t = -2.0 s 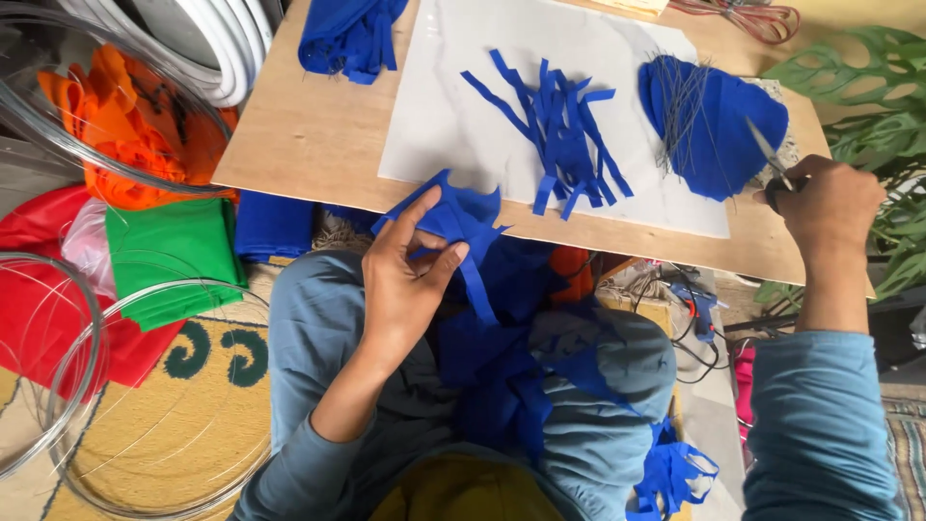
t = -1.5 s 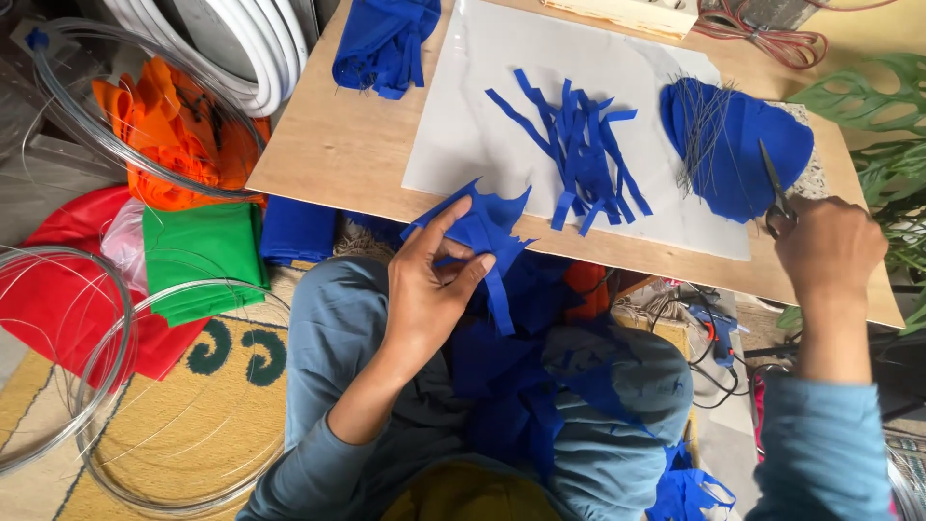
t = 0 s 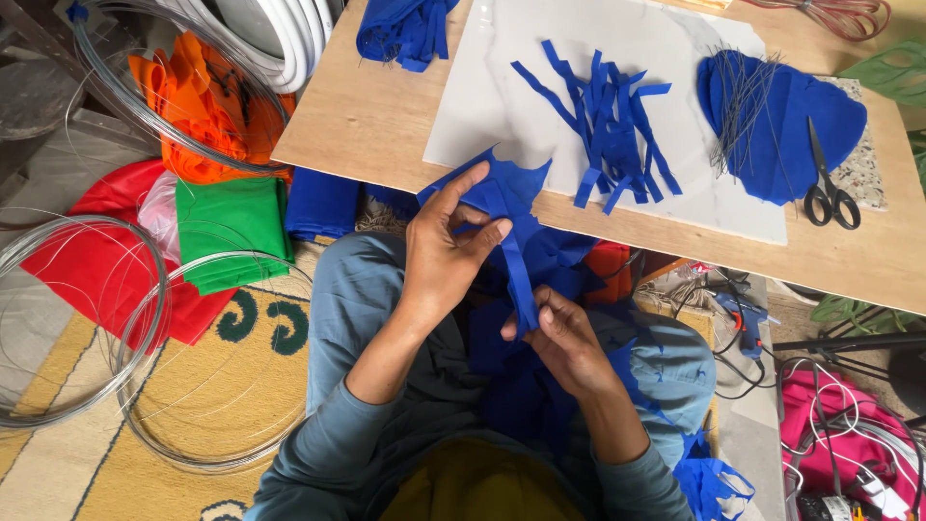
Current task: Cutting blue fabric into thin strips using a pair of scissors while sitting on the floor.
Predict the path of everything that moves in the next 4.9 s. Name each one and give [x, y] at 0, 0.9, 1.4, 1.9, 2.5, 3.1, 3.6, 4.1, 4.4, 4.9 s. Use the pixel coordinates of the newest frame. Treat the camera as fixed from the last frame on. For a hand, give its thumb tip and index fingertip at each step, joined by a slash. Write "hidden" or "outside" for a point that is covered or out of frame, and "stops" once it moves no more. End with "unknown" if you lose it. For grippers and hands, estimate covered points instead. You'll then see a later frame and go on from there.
blue fabric piece with strip: [503, 203] [508, 209] [520, 215] [507, 204] [502, 191] [499, 191] [493, 188] stops
left hand: [503, 226]/[481, 167] [508, 236]/[489, 174] [521, 246]/[507, 181] [506, 232]/[489, 171] [497, 218]/[478, 162] [491, 212]/[471, 158] stops
right hand: [547, 310]/[528, 312] [531, 301]/[511, 294] [537, 300]/[521, 309] [539, 320]/[531, 332] [530, 345]/[521, 327] [550, 312]/[518, 315] [546, 318]/[523, 318] [541, 322]/[531, 325] [542, 325]/[541, 332] [541, 327]/[554, 340]

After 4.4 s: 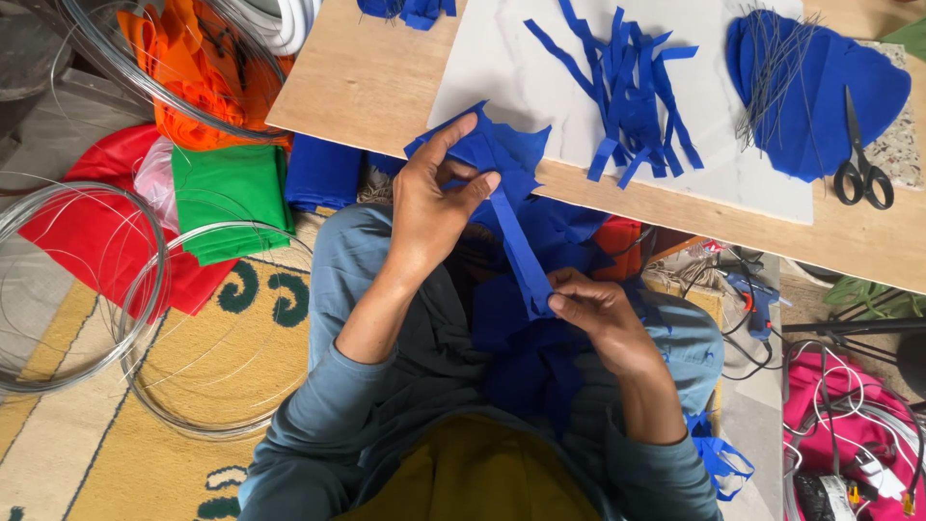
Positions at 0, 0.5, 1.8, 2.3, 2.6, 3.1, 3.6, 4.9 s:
right hand: [547, 301]/[545, 309] [545, 304]/[559, 317] [570, 318]/[584, 320] [548, 328]/[547, 325] [538, 327]/[535, 306] [528, 318]/[539, 286] [530, 321]/[538, 292] [533, 333]/[528, 329]

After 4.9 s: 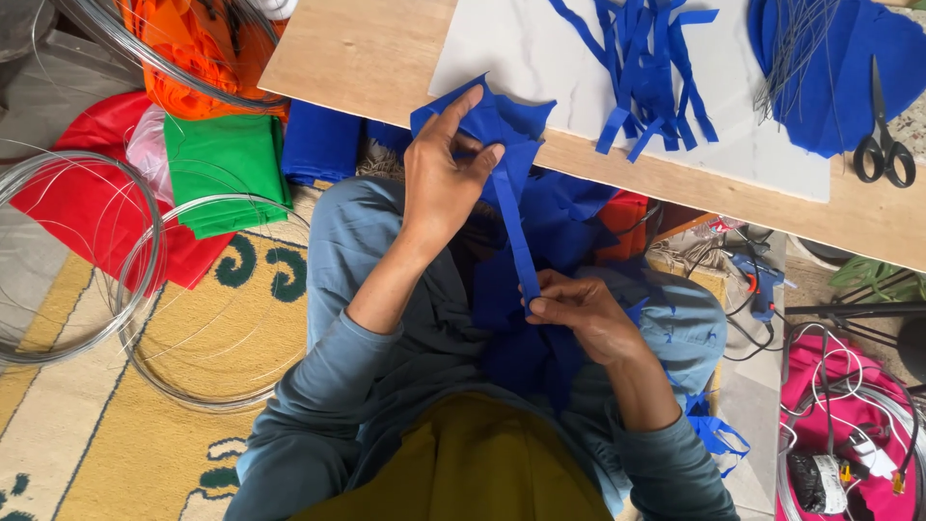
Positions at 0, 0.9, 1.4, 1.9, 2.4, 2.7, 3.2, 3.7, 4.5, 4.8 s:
blue fabric piece with strip: [501, 130] [500, 131] [501, 132] [511, 128] [512, 131] [509, 135] [511, 136] [514, 135] [530, 140] [524, 141]
left hand: [495, 155]/[475, 92] [492, 155]/[472, 93] [494, 159]/[474, 96] [505, 159]/[481, 88] [503, 161]/[484, 93] [501, 162]/[481, 94] [500, 165]/[486, 96] [511, 161]/[491, 90] [528, 176]/[512, 106] [524, 176]/[496, 106]
right hand: [533, 308]/[528, 304] [538, 306]/[529, 305] [536, 315]/[529, 310] [531, 323]/[537, 321] [529, 321]/[535, 318] [534, 320]/[538, 317] [537, 324]/[540, 320] [543, 331]/[549, 332] [882, 164]/[896, 150] [880, 179]/[916, 154]

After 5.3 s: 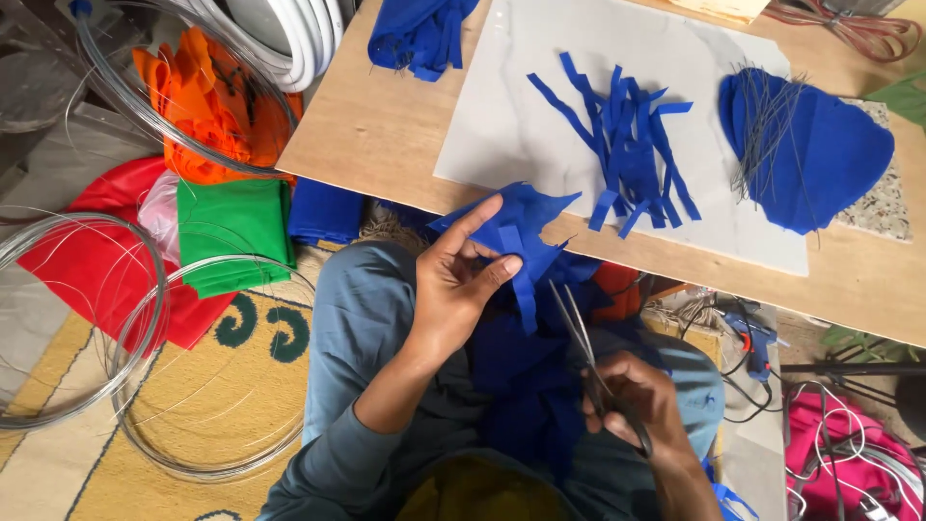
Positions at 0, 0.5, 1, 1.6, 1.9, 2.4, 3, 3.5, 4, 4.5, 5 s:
black-handled scissors: [593, 369] [572, 376] [563, 364] [560, 359] [563, 355] [566, 357] [576, 357] [580, 354] [601, 403] stops
blue fabric piece with strip: [518, 234] [522, 244] [526, 250] [525, 250] [528, 255] [535, 262] [545, 279] [552, 280] [548, 310] [550, 342] [551, 338]
left hand: [518, 265]/[495, 200] [527, 277]/[502, 214] [539, 285]/[515, 224] [544, 292]/[520, 226] [547, 297]/[527, 232] [551, 304]/[535, 237] [562, 321]/[551, 250] [568, 330]/[560, 260] [538, 352]/[566, 284] [528, 378]/[577, 308] [524, 378]/[579, 309]
right hand: [603, 420]/[589, 380] [575, 424]/[571, 380] [556, 406]/[563, 366] [556, 403]/[563, 370] [560, 400]/[565, 368] [558, 401]/[567, 370] [565, 400]/[573, 370] [565, 395]/[578, 368] [621, 454]/[611, 417] stops

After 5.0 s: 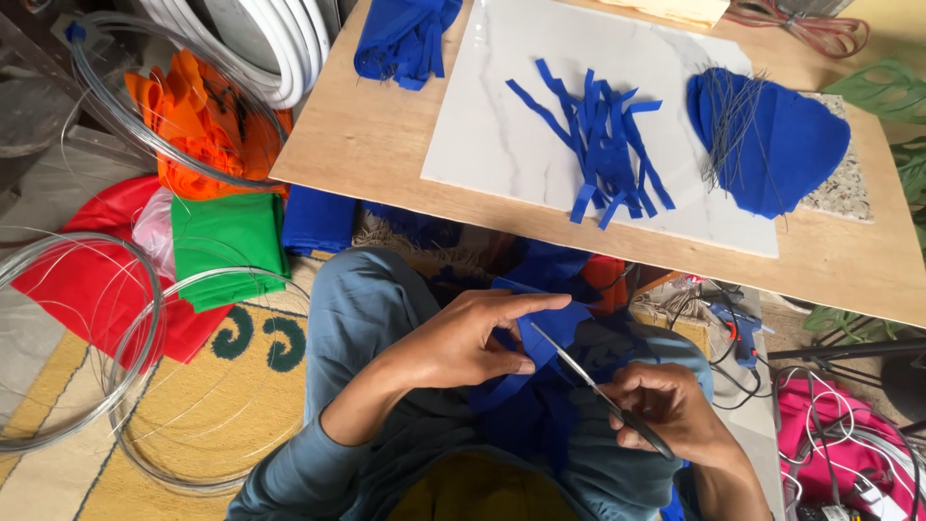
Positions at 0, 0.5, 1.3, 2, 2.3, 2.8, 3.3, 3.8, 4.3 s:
black-handled scissors: [598, 391] [598, 395] [603, 407] [623, 353] [611, 344] [604, 311] [558, 334] [536, 389] [546, 385]
blue fabric piece with strip: [544, 330] [546, 338] [545, 346] [553, 349] [549, 346] [523, 330] [444, 282] [458, 285] [464, 285]
left hand: [519, 370]/[568, 301] [521, 375]/[571, 309] [518, 382]/[574, 320] [522, 390]/[587, 310] [528, 379]/[583, 295] [520, 384]/[500, 334] [467, 315]/[468, 292] [458, 297]/[460, 267] [466, 290]/[465, 264]
right hand: [613, 438]/[607, 405] [614, 443]/[605, 407] [621, 457]/[608, 418] [570, 398]/[598, 344] [548, 371]/[586, 341] [544, 321]/[580, 305] [507, 367]/[534, 337] [539, 450]/[507, 393] [543, 439]/[516, 385]

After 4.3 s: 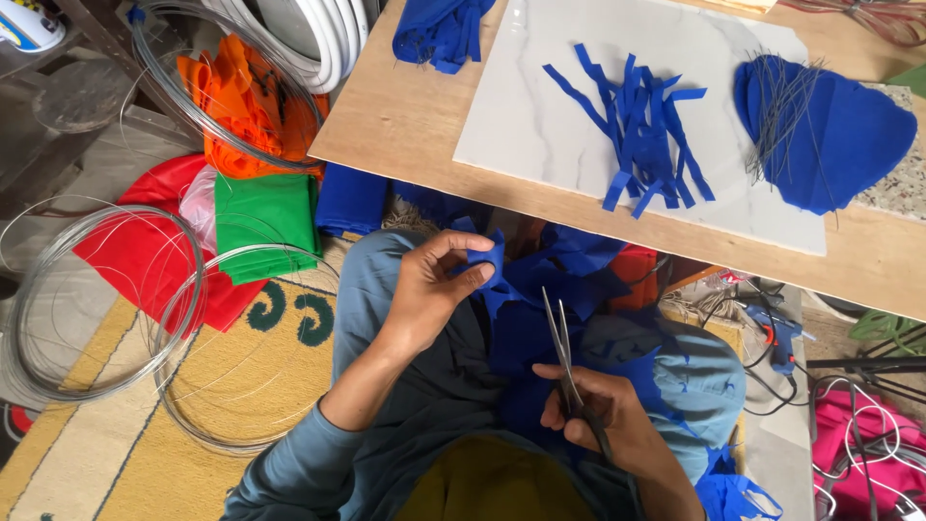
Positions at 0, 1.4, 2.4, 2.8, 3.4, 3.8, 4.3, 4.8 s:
black-handled scissors: [569, 376] [539, 365] [536, 358] [537, 358] [542, 356] [540, 354] [540, 353] [541, 361]
blue fabric piece with strip: [489, 269] [498, 277] [496, 278] [505, 289] [516, 301] [514, 301] [516, 303] [509, 296]
left hand: [490, 274]/[491, 248] [495, 304]/[496, 224] [497, 309]/[499, 227] [503, 321]/[510, 236] [512, 333]/[525, 248] [511, 334]/[521, 251] [509, 336]/[521, 248] [508, 331]/[508, 238]
right hand: [562, 430]/[537, 374] [529, 412]/[515, 356] [525, 412]/[517, 353] [519, 416]/[519, 353] [525, 413]/[524, 350] [523, 409]/[523, 353] [522, 404]/[525, 348] [527, 417]/[518, 348]

